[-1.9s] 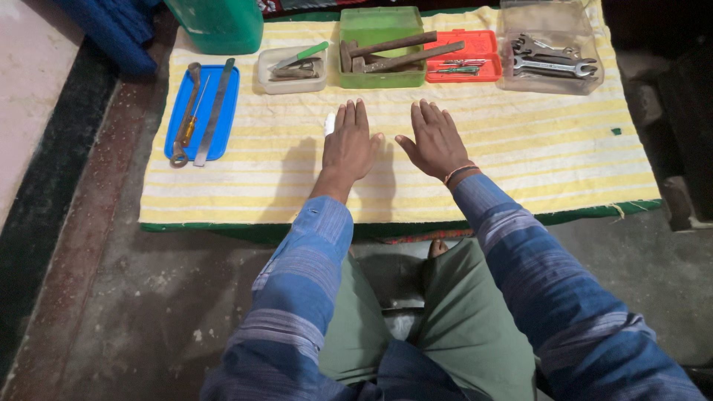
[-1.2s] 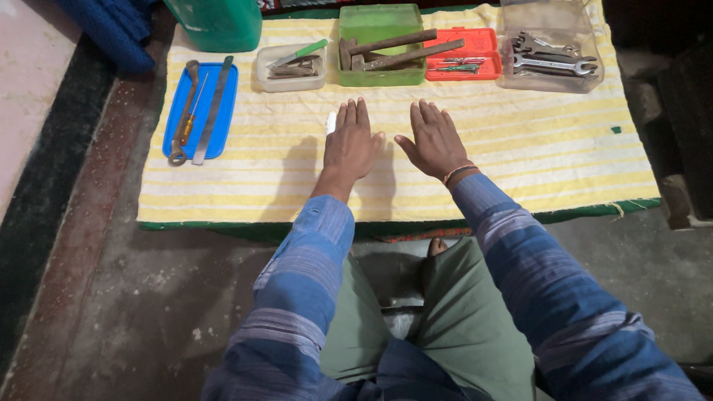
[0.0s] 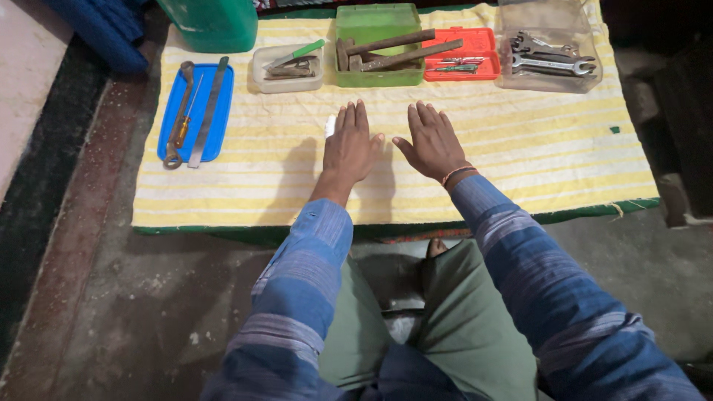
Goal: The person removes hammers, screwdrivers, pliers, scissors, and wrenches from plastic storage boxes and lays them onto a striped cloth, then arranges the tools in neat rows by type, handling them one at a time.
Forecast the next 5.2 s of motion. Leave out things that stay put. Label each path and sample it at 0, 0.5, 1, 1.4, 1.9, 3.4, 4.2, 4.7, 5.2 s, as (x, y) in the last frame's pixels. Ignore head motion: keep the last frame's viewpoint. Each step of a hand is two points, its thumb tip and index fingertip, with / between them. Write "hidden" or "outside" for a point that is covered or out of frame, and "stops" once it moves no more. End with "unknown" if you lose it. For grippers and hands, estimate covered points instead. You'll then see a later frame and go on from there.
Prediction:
pointed hammer with dark handle: (387, 45) (387, 45) (387, 45) (374, 42) (377, 43) (385, 154) (380, 140) stops
long hammer with speckled metal handle: (404, 57) (404, 57) (404, 57) (404, 57) (404, 57) (404, 57) (392, 55) (390, 19) (429, 105)
left hand: (381, 136)/(357, 99) (369, 118)/(347, 88) (324, 77)/(318, 74) (327, 66)/(330, 68) (329, 66)/(336, 67) (328, 73)/(327, 74) (325, 69)/(324, 65) (324, 68)/(326, 65) (326, 74)/(328, 72)
right hand: (395, 139)/(414, 105) (392, 121)/(407, 89) (384, 55)/(382, 33) (378, 52)/(379, 34) (376, 50)/(377, 42) (380, 168)/(394, 167) (379, 70)/(389, 59) (370, 30)/(380, 28) (427, 108)/(428, 104)

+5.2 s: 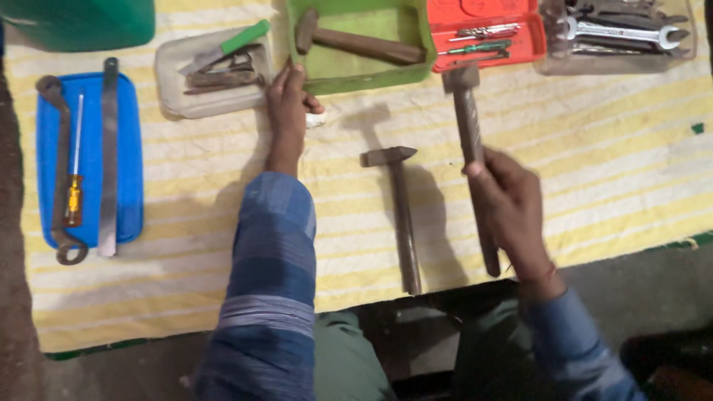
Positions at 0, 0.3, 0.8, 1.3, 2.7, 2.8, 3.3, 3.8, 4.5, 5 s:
long hammer with speckled metal handle: (476, 165) (462, 211) (450, 213) stops
small hammer with wooden handle: (356, 43) (356, 43) (356, 43) (356, 43) outside outside (362, 223) (356, 223) (327, 171) (327, 171)
left hand: (299, 68)/(299, 57) (298, 68)/(298, 57) (300, 70)/(302, 62) (299, 67)/(299, 58) (301, 63)/(298, 48) (301, 64)/(297, 53) (302, 65)/(300, 49) (303, 64)/(301, 51) (302, 64)/(298, 50) (356, 61)/(350, 47)
right hand: (472, 166)/(469, 150) (455, 207)/(462, 192) (438, 212)/(455, 202) (443, 164)/(462, 141) outside outside (352, 224)/(365, 216) (346, 228)/(362, 215) (352, 220)/(371, 185) (513, 46)/(513, 39)

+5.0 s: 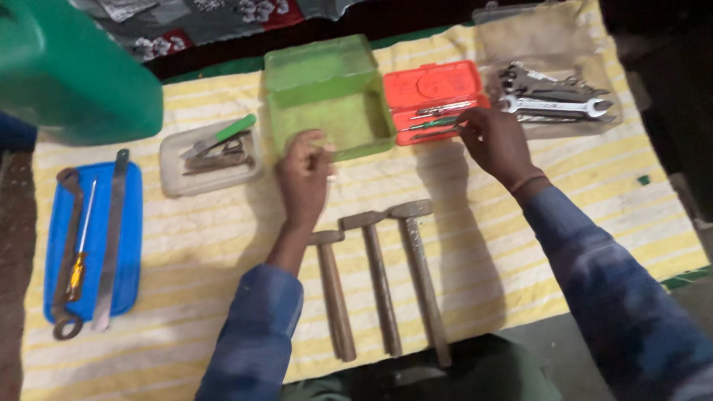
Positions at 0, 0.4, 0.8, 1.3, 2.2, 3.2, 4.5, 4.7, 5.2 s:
green screwdriver: (432, 124) (433, 117) (435, 116) (462, 192) (456, 250) (448, 250) stops
small red screwdriver: hidden hidden hidden (444, 115) (444, 115) (434, 114) (465, 252) stops
left hand: (329, 148)/(323, 137) (411, 154)/(406, 130) (401, 145)/(404, 137) (400, 150)/(405, 143) (402, 147)/(407, 139) (400, 145)/(405, 138) (399, 144)/(404, 136) stops
right hand: (460, 127)/(459, 122) (438, 117)/(427, 114) (436, 111)/(429, 110) (467, 210)/(464, 210) (467, 252)/(467, 243) (441, 104)/(440, 104) (474, 239)/(480, 229) (481, 181)/(486, 173) (451, 98)/(441, 99)

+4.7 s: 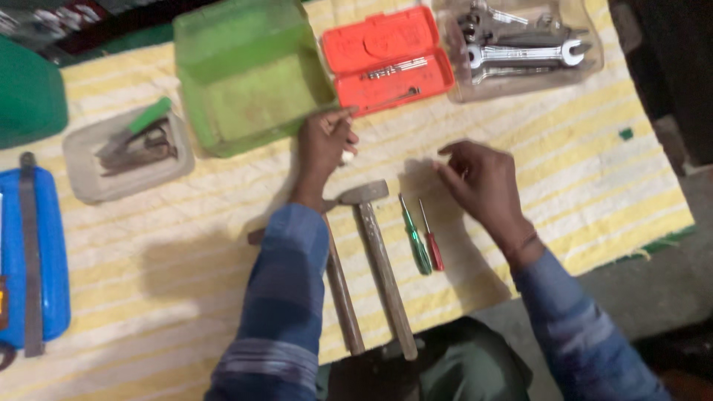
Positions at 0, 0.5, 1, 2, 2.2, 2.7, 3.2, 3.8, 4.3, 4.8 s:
silver drill bit: (399, 70) (399, 70) (377, 71) (372, 85) (367, 69) (430, 186) (440, 236) (412, 222) stops
long dark bolt: (392, 99) (392, 99) (392, 99) (392, 99) (392, 99) (392, 99) (392, 99) (363, 94) (379, 147) (401, 217)
right hand: (436, 164)/(442, 154) (404, 63)/(393, 64) (395, 69)/(385, 71) (373, 80)/(385, 77) (374, 74)/(376, 68) (439, 185)/(436, 183) (439, 234)/(447, 227) (395, 87)/(394, 84) (363, 65)/(369, 65) (415, 230)/(415, 207)

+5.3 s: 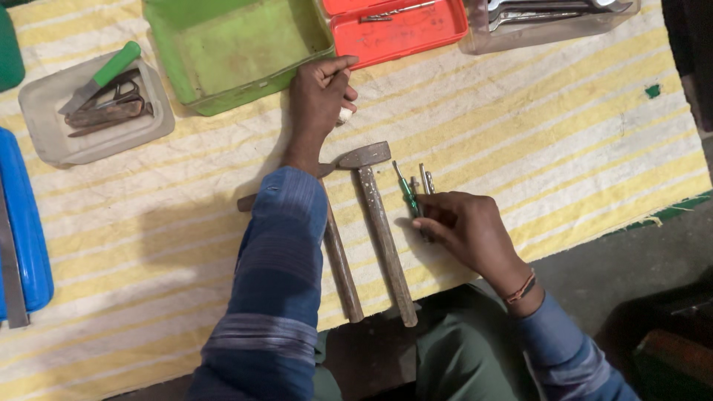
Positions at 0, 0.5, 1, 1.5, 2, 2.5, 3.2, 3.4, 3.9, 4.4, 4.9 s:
long dark bolt: (420, 209) (401, 206) stops
silver twist drill bit: (397, 11) (397, 11) (393, 1) (398, 18) (406, 145) (392, 238) (388, 229) stops
tiny thin drill bit: hidden hidden hidden (385, 41) (385, 41) (385, 41) (378, 34) (375, 34) (408, 81) (416, 193) hidden
right hand: (416, 224)/(420, 199) (435, 52)/(433, 36) outside/(409, 1) (409, 11)/(408, 10) (414, 150)/(410, 114) (398, 234)/(404, 202) (384, 33)/(378, 30) (382, 35)/(382, 30) (409, 71)/(415, 82) (418, 192)/(423, 193) (475, 143)/(471, 143)

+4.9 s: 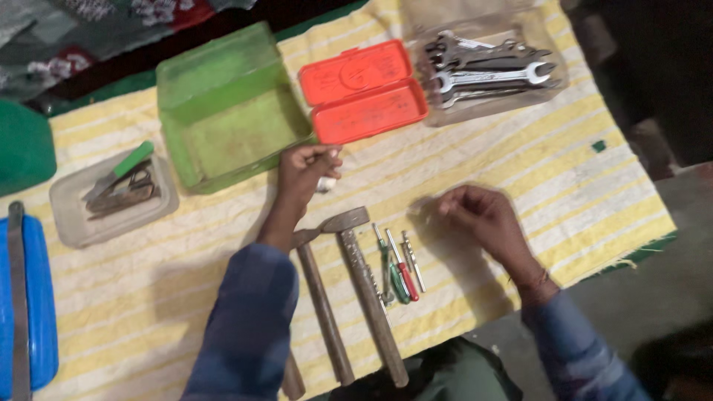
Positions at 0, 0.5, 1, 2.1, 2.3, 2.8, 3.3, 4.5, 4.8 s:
large shiny open-ended wrench: (494, 77) (489, 64) (511, 27) (429, 250) stops
small dull open-ended wrench: (482, 53) (482, 53) (482, 53) (482, 53) (482, 53) (487, 36) (487, 157) (421, 252) (421, 252)
left hand: (336, 151)/(340, 147) (432, 102)/(432, 123) (441, 96)/(430, 129) (449, 96)/(426, 135) (448, 99)/(427, 136) (448, 96)/(429, 134) (441, 103)/(423, 139) (451, 94)/(430, 131) (450, 93)/(430, 131)
right hand: (447, 205)/(444, 205) (488, 74)/(487, 65) (511, 39)/(521, 35) (459, 208)/(457, 207) (519, 64)/(521, 56) (490, 48)/(491, 42) (492, 154)/(485, 144) (503, 38)/(502, 26) (480, 48)/(481, 38)

